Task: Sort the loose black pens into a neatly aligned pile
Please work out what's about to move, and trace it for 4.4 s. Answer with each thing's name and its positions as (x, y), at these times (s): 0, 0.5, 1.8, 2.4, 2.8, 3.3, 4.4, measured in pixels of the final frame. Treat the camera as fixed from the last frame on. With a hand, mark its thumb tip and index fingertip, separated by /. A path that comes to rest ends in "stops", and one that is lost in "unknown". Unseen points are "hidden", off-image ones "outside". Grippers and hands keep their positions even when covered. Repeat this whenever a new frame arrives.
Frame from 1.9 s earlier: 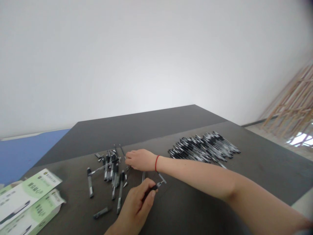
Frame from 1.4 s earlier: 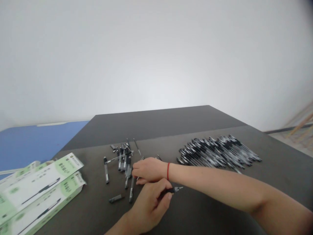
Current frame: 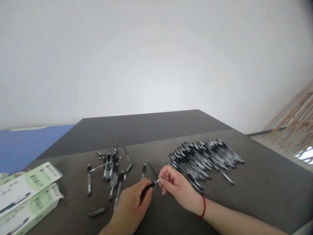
clear pen with black grip: (147, 189) (149, 191) (152, 193) (153, 193) (153, 193) (152, 192) (159, 197)
small silver pen tip: (159, 180) (159, 187) (161, 190) (161, 191) (161, 191) (163, 189) hidden
left hand: (150, 189)/(152, 194) (150, 193)/(153, 195) (151, 195)/(154, 193) (152, 196)/(155, 194) (153, 197)/(155, 194) (151, 195)/(153, 192) (158, 205)/(160, 199)
right hand: (158, 180)/(161, 181) (161, 186)/(164, 191) (161, 191)/(164, 194) (161, 191)/(164, 195) (161, 193)/(165, 196) (161, 192)/(164, 192) (96, 156)/(100, 152)

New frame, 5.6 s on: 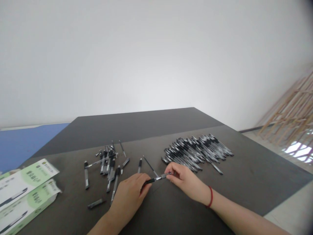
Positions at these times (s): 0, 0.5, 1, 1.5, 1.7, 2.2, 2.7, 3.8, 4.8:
clear pen with black grip: (148, 182) (150, 183) (152, 185) (170, 173) (174, 183) (178, 183) hidden (173, 177) (173, 177)
thin pen ink refill: (123, 149) (123, 149) (123, 149) (123, 149) (123, 149) (123, 149) hidden hidden (130, 155)
translucent black pen cap: (166, 175) (163, 180) (165, 183) hidden hidden hidden hidden hidden hidden
bunch of clear and black pen barrels: (108, 164) (108, 164) (108, 164) (108, 164) (108, 164) (108, 164) (107, 164) (107, 172) (107, 172)
left hand: (148, 184)/(151, 184) (150, 186)/(152, 186) (152, 190)/(155, 189) (140, 178)/(141, 176) (140, 179)/(139, 173) (134, 181)/(136, 173) (136, 181)/(136, 174) (136, 181)/(139, 174) (136, 179)/(136, 177)
right hand: (168, 177)/(167, 177) (165, 182)/(163, 182) (163, 186)/(162, 186) (176, 158)/(176, 157) (165, 162)/(161, 157) (160, 161)/(155, 159) (114, 155)/(114, 152) (119, 149)/(119, 148) (140, 155)/(138, 155)

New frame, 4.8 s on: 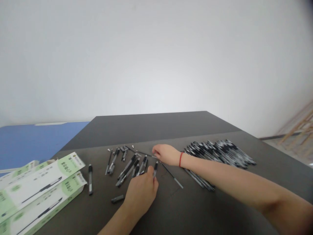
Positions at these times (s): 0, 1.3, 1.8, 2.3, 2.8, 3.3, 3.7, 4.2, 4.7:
clear pen with black grip: (90, 180) hidden hidden hidden hidden hidden hidden (127, 162) (150, 173)
thin pen ink refill: (109, 162) (109, 162) (109, 162) (109, 162) (109, 162) (103, 166) (107, 160) (135, 150) (180, 145)
left hand: (153, 178)/(153, 177) (116, 163)/(114, 167) unknown
right hand: (156, 156)/(153, 155) (158, 162)/(159, 164) (157, 162)/(158, 164) (157, 162)/(158, 163) (157, 162)/(158, 163) (159, 162)/(159, 163) (159, 162)/(159, 164) (156, 158)/(151, 158) (188, 135)/(184, 140)

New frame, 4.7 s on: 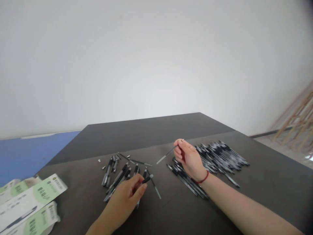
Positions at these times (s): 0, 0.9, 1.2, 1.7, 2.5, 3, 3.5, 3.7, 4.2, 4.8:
thin pen ink refill: (168, 153) (164, 162) (161, 164) (150, 174) hidden hidden hidden hidden hidden hidden
small silver pen tip: (129, 156) (129, 156) (129, 156) (129, 156) (128, 157) (128, 157) (157, 162) (156, 167) (154, 172) (153, 177)
left hand: (146, 183)/(143, 190) (148, 184)/(142, 195) (147, 183)/(144, 194) (147, 181)/(145, 192) (143, 178)/(146, 184) (142, 177)/(145, 184) (143, 177)/(144, 186) (143, 179)/(142, 189) (144, 181)/(143, 189) (145, 185)/(145, 187)
right hand: (177, 142)/(174, 147) (174, 147)/(172, 153) (167, 156)/(161, 158) (163, 161)/(153, 155) (125, 158)/(126, 156) (128, 157)/(127, 157) (157, 163)/(156, 162) (156, 167)/(155, 166) (155, 172)/(154, 171) (154, 178)/(157, 181)

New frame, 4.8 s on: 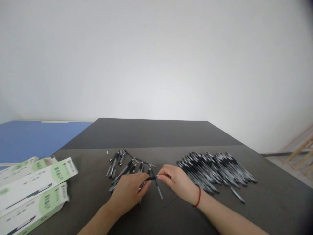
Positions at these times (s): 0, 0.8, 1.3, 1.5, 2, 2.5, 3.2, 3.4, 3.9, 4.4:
clear pen with black grip: (145, 181) (146, 181) (145, 180) (145, 179) (145, 181) (123, 156) (129, 161) (131, 162) (142, 178) (145, 179)
translucent black pen cap: hidden hidden hidden hidden hidden (143, 170) (141, 169) (152, 160) (162, 174) (161, 174)
left hand: (148, 183)/(148, 185) (147, 182)/(148, 183) (146, 182)/(147, 182) (146, 182)/(147, 182) (147, 183)/(148, 182) (126, 156)/(130, 158) unknown
right hand: (158, 177)/(160, 181) (157, 182)/(158, 179) (157, 180)/(159, 180) (157, 181)/(158, 179) (156, 181)/(160, 182) (154, 176)/(152, 175) (144, 168)/(143, 168) (154, 162)/(152, 161) (165, 175)/(163, 174) (165, 176)/(162, 174)

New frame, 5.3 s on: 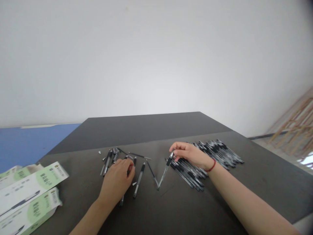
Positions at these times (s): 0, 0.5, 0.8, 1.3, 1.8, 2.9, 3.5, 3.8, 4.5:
clear pen with black grip: (165, 171) (179, 175) (179, 178) hidden hidden hidden hidden hidden hidden
clear pen with black grip: (125, 191) (130, 175) (124, 164) (114, 162) (119, 162) (126, 165) (127, 164) (121, 164) (122, 164)
thin pen ink refill: (140, 155) (140, 155) (140, 155) (140, 155) (139, 155) (140, 138) (140, 139) hidden hidden
small silver pen tip: (134, 184) (134, 184) (134, 184) (134, 184) (134, 184) (134, 184) (134, 184) (134, 184) (141, 165)
left hand: (132, 168)/(132, 169) (131, 172)/(133, 164) (129, 165)/(128, 157) (121, 155)/(124, 158) (125, 157)/(128, 159) (133, 162)/(137, 161) (133, 162)/(137, 162) (128, 159)/(132, 161) (130, 161)/(134, 162)
right hand: (172, 152)/(170, 152) (165, 165)/(163, 161) (164, 165)/(162, 160) (142, 164)/(140, 164) (141, 155)/(141, 154) (141, 138)/(143, 142) (139, 141)/(141, 144) (136, 154)/(136, 155) (143, 167)/(141, 167)

